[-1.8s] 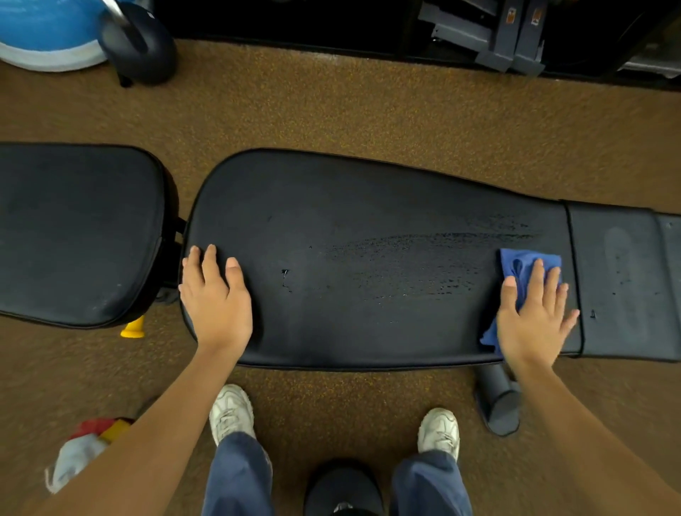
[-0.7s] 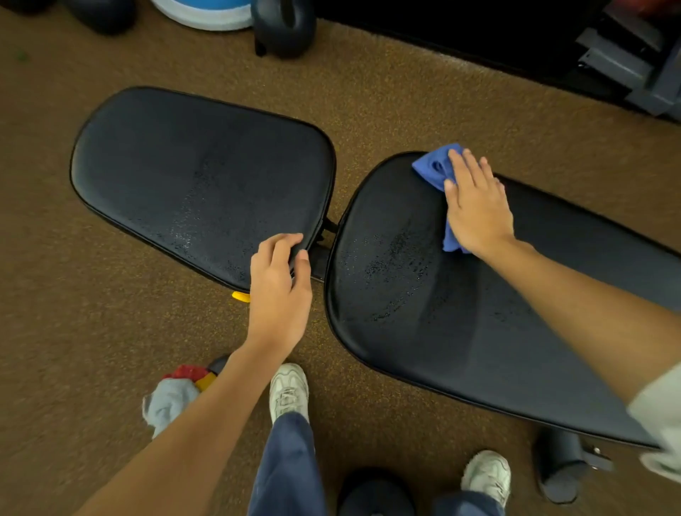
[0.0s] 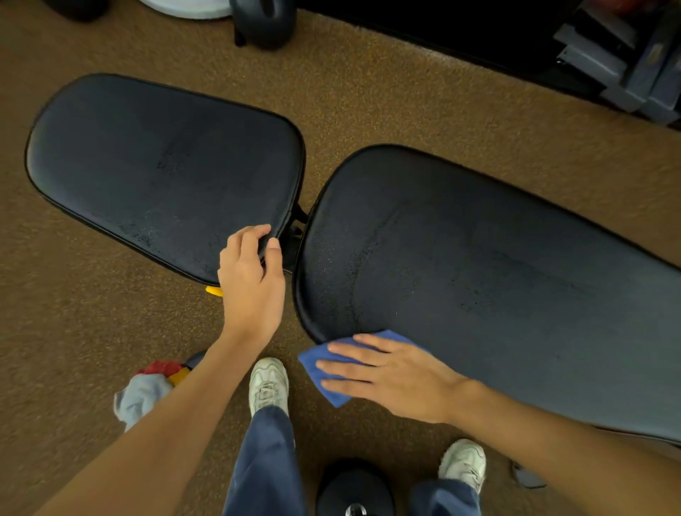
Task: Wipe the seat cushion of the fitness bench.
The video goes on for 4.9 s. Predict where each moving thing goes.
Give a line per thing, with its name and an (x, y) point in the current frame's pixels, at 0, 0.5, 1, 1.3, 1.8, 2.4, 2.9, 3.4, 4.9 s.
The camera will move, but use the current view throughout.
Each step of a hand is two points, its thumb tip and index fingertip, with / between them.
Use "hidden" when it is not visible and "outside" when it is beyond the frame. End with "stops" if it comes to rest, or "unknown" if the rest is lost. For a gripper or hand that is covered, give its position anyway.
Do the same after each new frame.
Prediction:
blue cleaning cloth: (351, 364) (472, 200) (371, 339) (497, 246) (402, 339) (670, 393) (477, 320) outside outside
left hand: (270, 241)/(269, 226) (322, 267)/(316, 246) (321, 267)/(310, 242) (333, 274)/(312, 249) (347, 284)/(319, 258) (447, 348)/(425, 305) (436, 323)/(412, 288) (513, 345)/(512, 299) (680, 275)/(656, 242)
right hand: (376, 382)/(328, 371) (479, 189)/(488, 164) (387, 365)/(360, 327) (501, 258)/(495, 227) (409, 363)/(396, 326) (672, 407)/(680, 378) (469, 335)/(468, 300) (676, 336)/outside outside

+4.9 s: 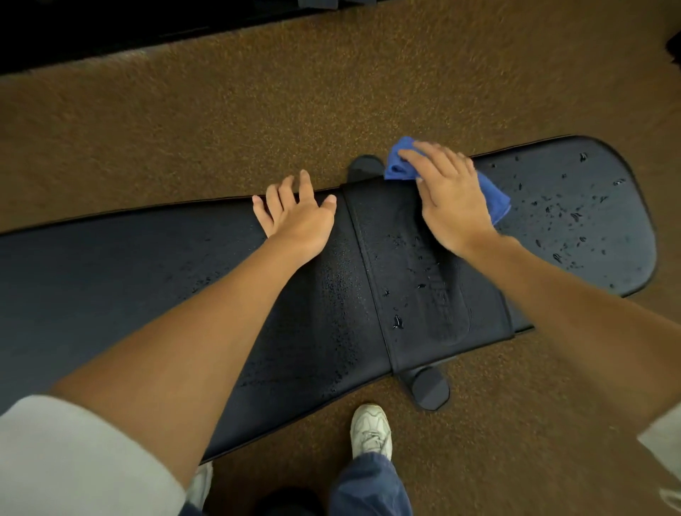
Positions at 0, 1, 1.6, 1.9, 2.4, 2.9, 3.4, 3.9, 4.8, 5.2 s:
blue cleaning cloth: (442, 179) (458, 199) (451, 338) (445, 269) (439, 309) (608, 267) (550, 272) (589, 166) (532, 204) (532, 322)
left hand: (327, 195)/(299, 170) (327, 195)/(303, 171) (327, 195)/(303, 172) (326, 195)/(303, 171) (323, 192)/(301, 170) (378, 221)/(350, 186) stops
right hand: (423, 177)/(408, 154) (454, 195)/(441, 158) (467, 359)/(433, 327) (458, 268)/(427, 233) (458, 334)/(428, 289) (624, 285)/(618, 238) (567, 291)/(554, 244) (598, 166)/(604, 129) (531, 216)/(520, 174) (558, 326)/(514, 301)

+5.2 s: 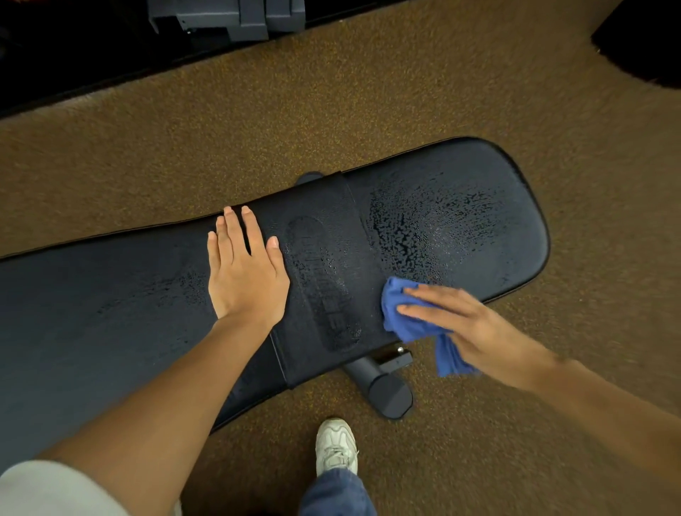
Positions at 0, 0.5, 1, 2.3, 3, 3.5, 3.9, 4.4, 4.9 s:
blue cleaning cloth: (424, 321) (421, 222) (518, 221) (356, 189) (285, 207) (88, 261) outside outside outside
left hand: (268, 239)/(239, 209) (269, 240)/(240, 210) (269, 240)/(240, 210) (273, 240)/(246, 214) (67, 285)/(75, 264) outside outside outside outside
right hand: (451, 322)/(402, 302) (401, 221)/(404, 190) (520, 211)/(531, 186) (304, 169)/(321, 174) (242, 189)/(247, 198) (15, 224)/(41, 225) outside (12, 190)/(20, 208) outside

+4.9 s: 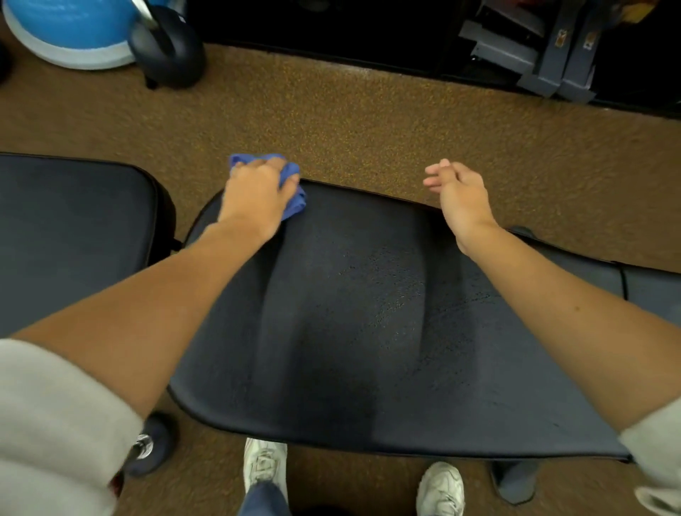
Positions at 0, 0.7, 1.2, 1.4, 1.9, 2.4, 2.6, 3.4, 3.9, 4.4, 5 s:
blue cleaning cloth: (272, 185) (608, 337) (462, 299) (423, 331) (561, 351) (535, 362) (601, 393) (607, 301) (406, 293) (598, 375) (383, 425)
left hand: (290, 173)/(278, 170) (602, 301)/(618, 284) (345, 252)/(354, 235) (328, 263)/(329, 236) (345, 274)/(340, 243) (348, 272)/(339, 243) (350, 274)/(340, 242) (352, 280)/(343, 244) (342, 276)/(340, 244) (253, 357)/(251, 332) (253, 357)/(242, 328)
right hand: (444, 162)/(424, 171) (625, 278)/(612, 259) (432, 287)/(459, 252) (408, 349)/(392, 309) (540, 338)/(570, 317) (531, 364)/(533, 327) (592, 388)/(614, 364) (593, 288)/(620, 262) (380, 295)/(383, 251) (599, 375)/(613, 346) (381, 433)/(384, 396)

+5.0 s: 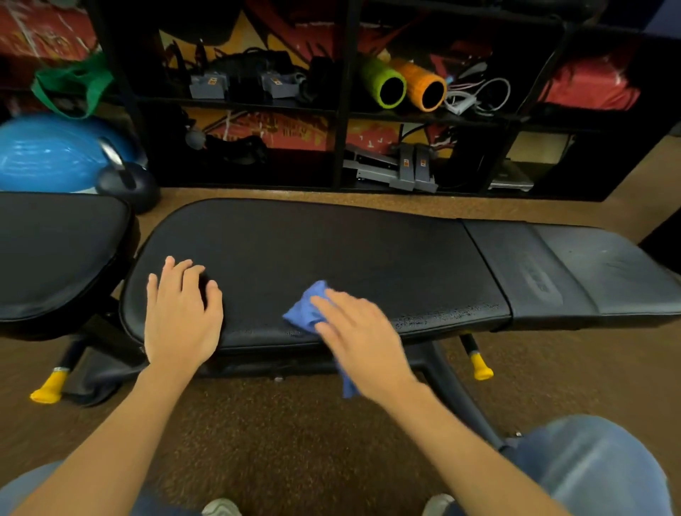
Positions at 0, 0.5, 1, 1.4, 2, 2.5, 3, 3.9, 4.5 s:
blue cleaning cloth: (325, 325) (402, 320) (495, 323) (473, 331) (540, 296) (582, 313) (662, 301) (630, 270) (637, 288)
left hand: (209, 283)/(199, 271) (212, 284)/(199, 274) (210, 282)/(207, 267) (347, 291)/(351, 272) (456, 290)/(463, 275) (528, 288)/(528, 275) (540, 274)/(524, 263) (539, 275)/(521, 272) (534, 278)/(520, 270)
right hand: (323, 324)/(321, 304) (398, 326)/(408, 303) (489, 319)/(511, 307) (474, 324)/(507, 324) (548, 291)/(562, 278) (588, 309)/(617, 309) (666, 277)/(677, 270) (604, 244)/(606, 233) (627, 267)/(626, 257)

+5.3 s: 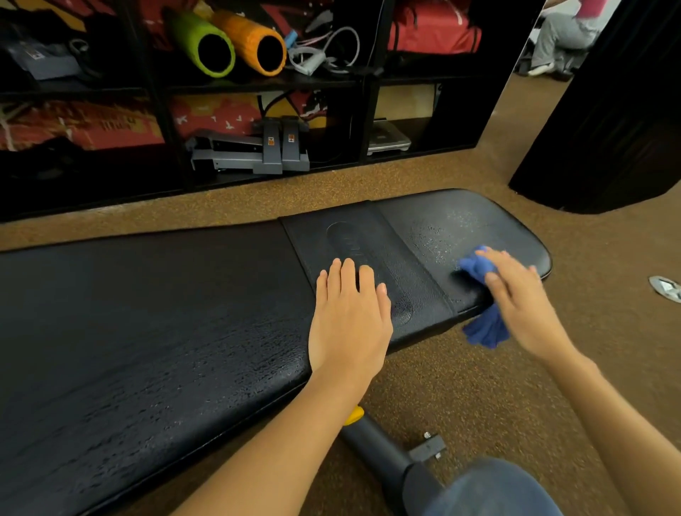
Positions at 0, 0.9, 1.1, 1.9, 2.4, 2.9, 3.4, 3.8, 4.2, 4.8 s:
blue cleaning cloth: (486, 293) (461, 250) (489, 274) (288, 350) outside (247, 360) outside outside outside outside
left hand: (375, 287)/(359, 277) (381, 287)/(362, 280) (378, 281)/(379, 284) outside outside outside outside outside outside outside
right hand: (489, 272)/(476, 252) (434, 229)/(424, 213) (483, 249)/(478, 232) (231, 317)/(228, 309) outside (201, 340)/(220, 297) outside outside outside outside

